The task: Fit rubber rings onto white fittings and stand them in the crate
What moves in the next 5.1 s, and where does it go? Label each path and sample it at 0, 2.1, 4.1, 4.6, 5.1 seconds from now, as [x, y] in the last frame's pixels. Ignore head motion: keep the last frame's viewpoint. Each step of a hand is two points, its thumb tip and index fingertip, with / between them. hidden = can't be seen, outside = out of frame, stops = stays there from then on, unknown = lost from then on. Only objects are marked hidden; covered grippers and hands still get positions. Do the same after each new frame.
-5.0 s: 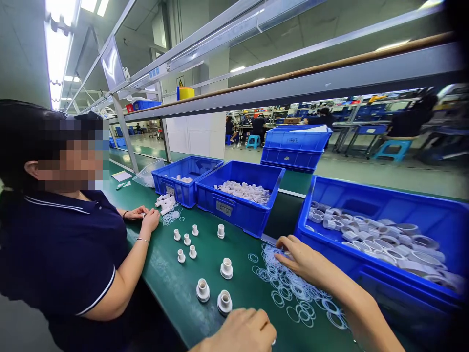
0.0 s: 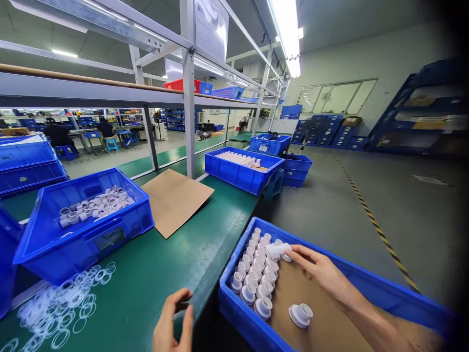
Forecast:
white plastic fitting: [277, 250] [285, 247] [277, 253] [212, 318] [221, 302]
right hand: [286, 250]/[281, 254] [291, 247]/[288, 251] [284, 252]/[282, 256] [224, 303]/[218, 317] [234, 285]/[240, 307]

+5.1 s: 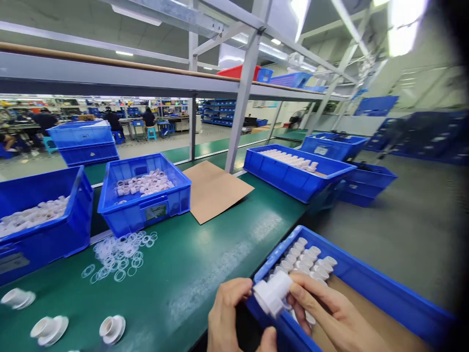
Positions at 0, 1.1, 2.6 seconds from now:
white plastic fitting: [273, 293] [357, 275] [357, 275]
white flanged fitting: hidden [362, 343] [308, 318]
right hand: [289, 283]/[290, 306] outside/[368, 346] [319, 323]/[319, 333]

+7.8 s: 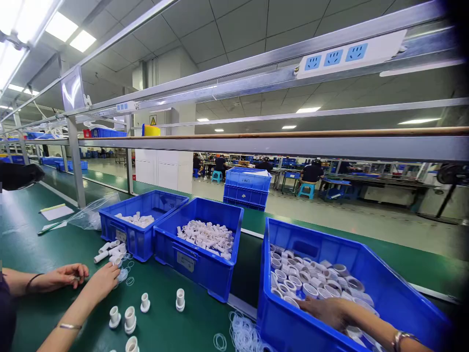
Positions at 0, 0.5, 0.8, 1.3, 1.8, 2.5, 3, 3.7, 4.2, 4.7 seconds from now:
handful of white plastic collars: hidden hidden [321, 291] outside outside outside outside outside outside outside
white plastic collar: hidden hidden hidden hidden hidden outside outside outside outside [210, 340]

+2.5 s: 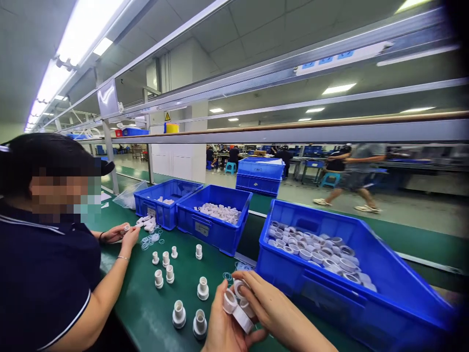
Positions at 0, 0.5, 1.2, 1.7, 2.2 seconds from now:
handful of white plastic collars: [238, 306] [233, 309] [223, 315] [177, 333] [150, 321]
white plastic collar: [240, 288] [240, 291] [233, 290] [237, 269] [222, 263]
left hand: [228, 278]/[245, 285] [221, 280]/[235, 282] [209, 289]/[230, 289] [156, 315]/[177, 310] [143, 295]/[154, 289]
right hand: [243, 286]/[232, 280] [243, 286]/[230, 285] [236, 285]/[223, 278] [239, 261]/[230, 259] [217, 261]/[218, 257]

